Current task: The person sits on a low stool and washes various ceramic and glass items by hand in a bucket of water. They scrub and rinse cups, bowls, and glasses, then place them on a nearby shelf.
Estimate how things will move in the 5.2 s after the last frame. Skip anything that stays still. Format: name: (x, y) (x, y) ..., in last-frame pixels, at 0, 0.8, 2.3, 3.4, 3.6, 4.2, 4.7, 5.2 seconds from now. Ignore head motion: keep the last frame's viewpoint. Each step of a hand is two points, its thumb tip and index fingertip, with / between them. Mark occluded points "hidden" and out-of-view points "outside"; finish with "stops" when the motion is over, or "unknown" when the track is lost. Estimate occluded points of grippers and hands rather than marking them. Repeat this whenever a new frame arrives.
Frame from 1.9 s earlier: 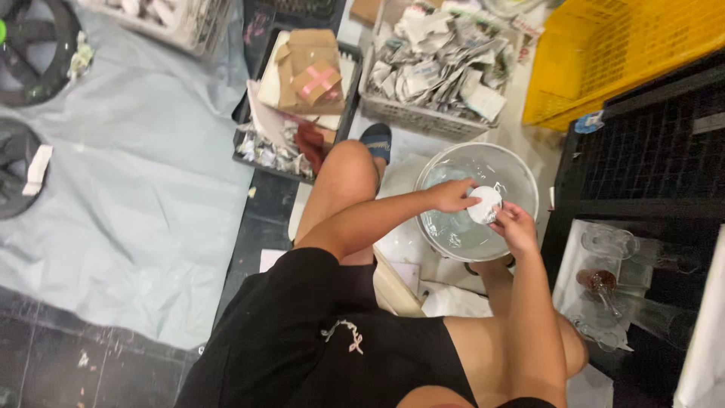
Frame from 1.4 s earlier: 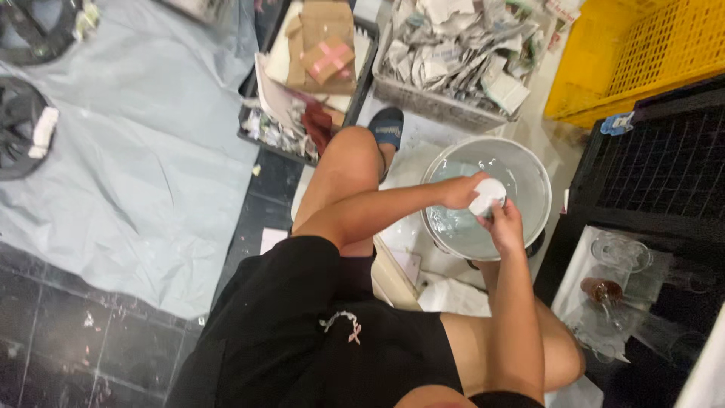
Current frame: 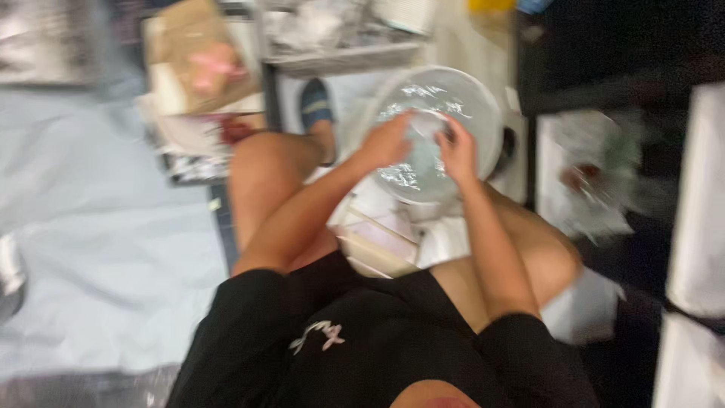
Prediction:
white ceramic cup: (427, 125) (419, 141) (443, 129) (424, 138) (418, 145) (423, 138) (422, 139) (425, 145)
left hand: (408, 145)/(412, 110) (402, 154)/(406, 142) (410, 151)/(422, 120) (403, 168)/(400, 146) (406, 168)/(401, 149) (407, 164)/(403, 146) (410, 159)/(408, 142) (413, 151)/(414, 132)
right hand: (437, 135)/(437, 119) (430, 144)/(432, 136) (453, 138)/(454, 126) (431, 137)/(434, 131) (426, 140)/(428, 134) (424, 142)/(427, 127) (427, 141)/(426, 130) (438, 144)/(438, 132)

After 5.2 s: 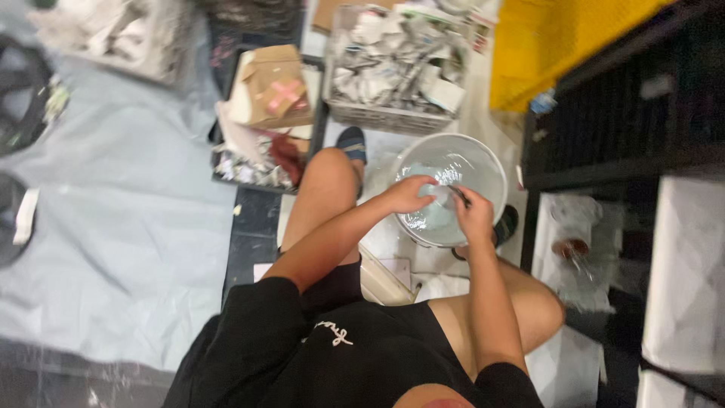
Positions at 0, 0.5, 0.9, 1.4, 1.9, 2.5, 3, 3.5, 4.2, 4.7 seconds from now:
white ceramic cup: (446, 195) (470, 187) (476, 192) (524, 242) outside outside outside outside hidden hidden
left hand: (435, 198)/(438, 183) (468, 195)/(478, 176) (474, 194)/(490, 178) (512, 231)/(490, 224) (607, 391)/(589, 394) (520, 391)/(544, 397) (511, 366)/(541, 361) (513, 222)/(528, 214) (504, 208)/(520, 190) (485, 207)/(497, 192)
right hand: (459, 195)/(460, 185) (475, 190)/(476, 178) (471, 197)/(477, 187) (527, 253)/(549, 246) outside outside outside (576, 275)/(593, 271) (593, 207)/(611, 209) (576, 213)/(606, 201)

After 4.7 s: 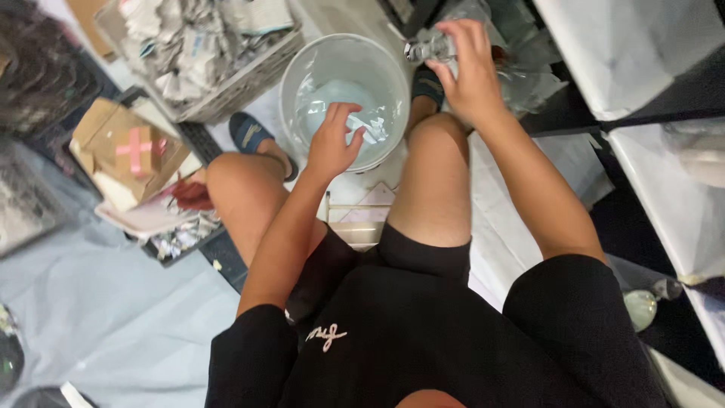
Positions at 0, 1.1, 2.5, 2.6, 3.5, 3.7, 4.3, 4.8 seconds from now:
small clear shot glass: (432, 48) (360, 126) (329, 96) (322, 100) (325, 103) (320, 107) (322, 107) (329, 112)
left hand: (362, 131)/(358, 109) (309, 132)/(302, 112) (328, 117)/(317, 82) (327, 116)/(315, 83) (325, 114)/(317, 90) (327, 115)/(316, 92) (321, 118)/(317, 93) (325, 119)/(319, 99)
right hand: (433, 62)/(443, 28) (352, 120)/(359, 111) (326, 109)/(327, 77) (322, 110)/(325, 78) (342, 122)/(329, 110) (340, 121)/(325, 103) (344, 121)/(326, 111) (334, 133)/(325, 120)

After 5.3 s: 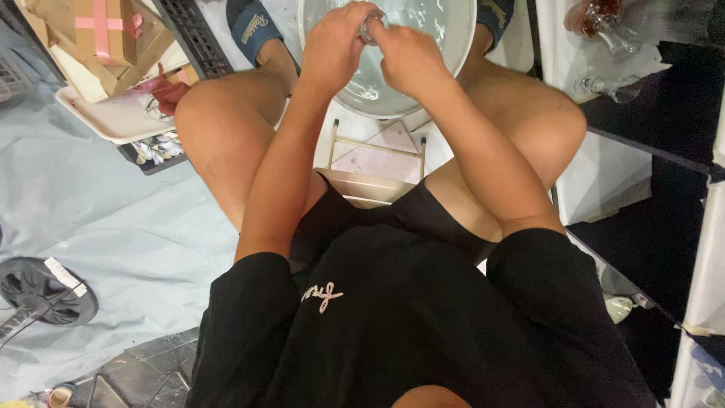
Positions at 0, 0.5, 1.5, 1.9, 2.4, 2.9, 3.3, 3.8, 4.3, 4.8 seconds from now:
small clear shot glass: (370, 27) (368, 19) (378, 36) (377, 39) (367, 43) (350, 39) (357, 50) (363, 30) (340, 4) (346, 39)
left hand: (363, 36)/(375, 12) (365, 38)/(371, 2) (378, 54)/(383, 19) (385, 56)/(386, 27) (368, 62)/(358, 42) (360, 34)/(346, 34) (366, 42)/(351, 38) (376, 43)/(359, 23) (358, 24)/(337, 3) (357, 50)/(341, 33)
right hand: (391, 58)/(374, 29) (376, 66)/(368, 30) (375, 56)/(385, 49) (385, 59)/(394, 30) (398, 48)/(391, 15) (399, 44)/(393, 13) (397, 45)/(392, 4) (399, 50)/(394, 12) (404, 49)/(402, 13) (406, 52)/(403, 18)

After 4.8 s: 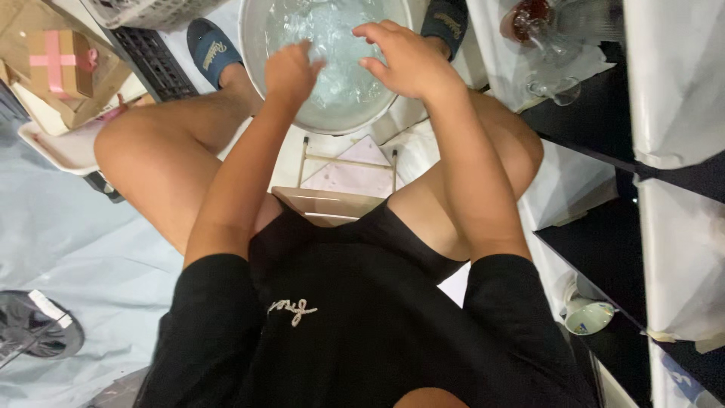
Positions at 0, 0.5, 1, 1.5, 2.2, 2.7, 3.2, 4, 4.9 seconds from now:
small clear shot glass: (314, 54) (309, 55) (307, 51) (329, 52) (338, 40) (545, 156) hidden hidden hidden
left hand: (325, 64)/(309, 50) (321, 57)/(306, 49) (318, 58)/(303, 51) (343, 61)/(331, 41) (359, 58)/(339, 30) (517, 193)/(551, 133) (536, 211)/(578, 184) (474, 142)/(505, 110) (385, 48)/(391, 3)
right hand: (364, 62)/(358, 30) (366, 64)/(357, 32) (366, 64)/(360, 34) (363, 64)/(356, 33) (365, 74)/(357, 21) (512, 170)/(549, 133) (605, 117)/(621, 116) (567, 140)/(571, 142) outside

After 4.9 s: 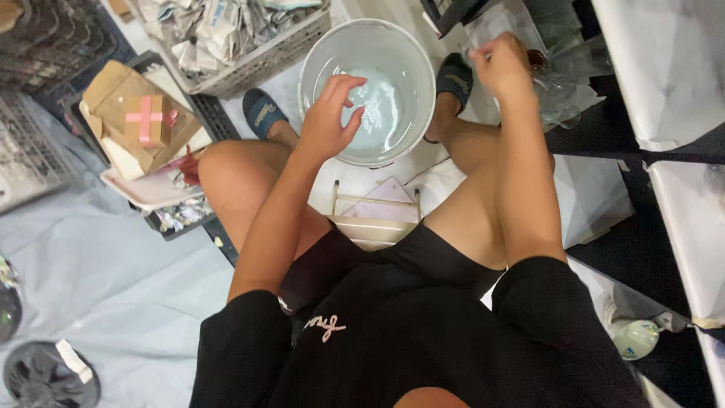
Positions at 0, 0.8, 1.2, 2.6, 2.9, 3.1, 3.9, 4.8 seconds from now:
wide clear glass cup: (480, 57) (317, 126) (333, 150) (336, 125) (337, 110) (344, 115) (342, 89) (326, 92)
left hand: (362, 112)/(363, 82) (344, 141)/(319, 100) (348, 163)/(326, 121) (347, 142)/(318, 115) (352, 132)/(328, 106) (360, 129)/(332, 112) (349, 117)/(340, 77) (330, 118)/(328, 80)
right hand: (471, 55)/(481, 55) (348, 97)/(347, 97) (346, 99)/(345, 94) (370, 113)/(366, 93) (370, 102)/(367, 80) (370, 92)/(368, 70) (362, 90)/(356, 68) (369, 102)/(354, 82)

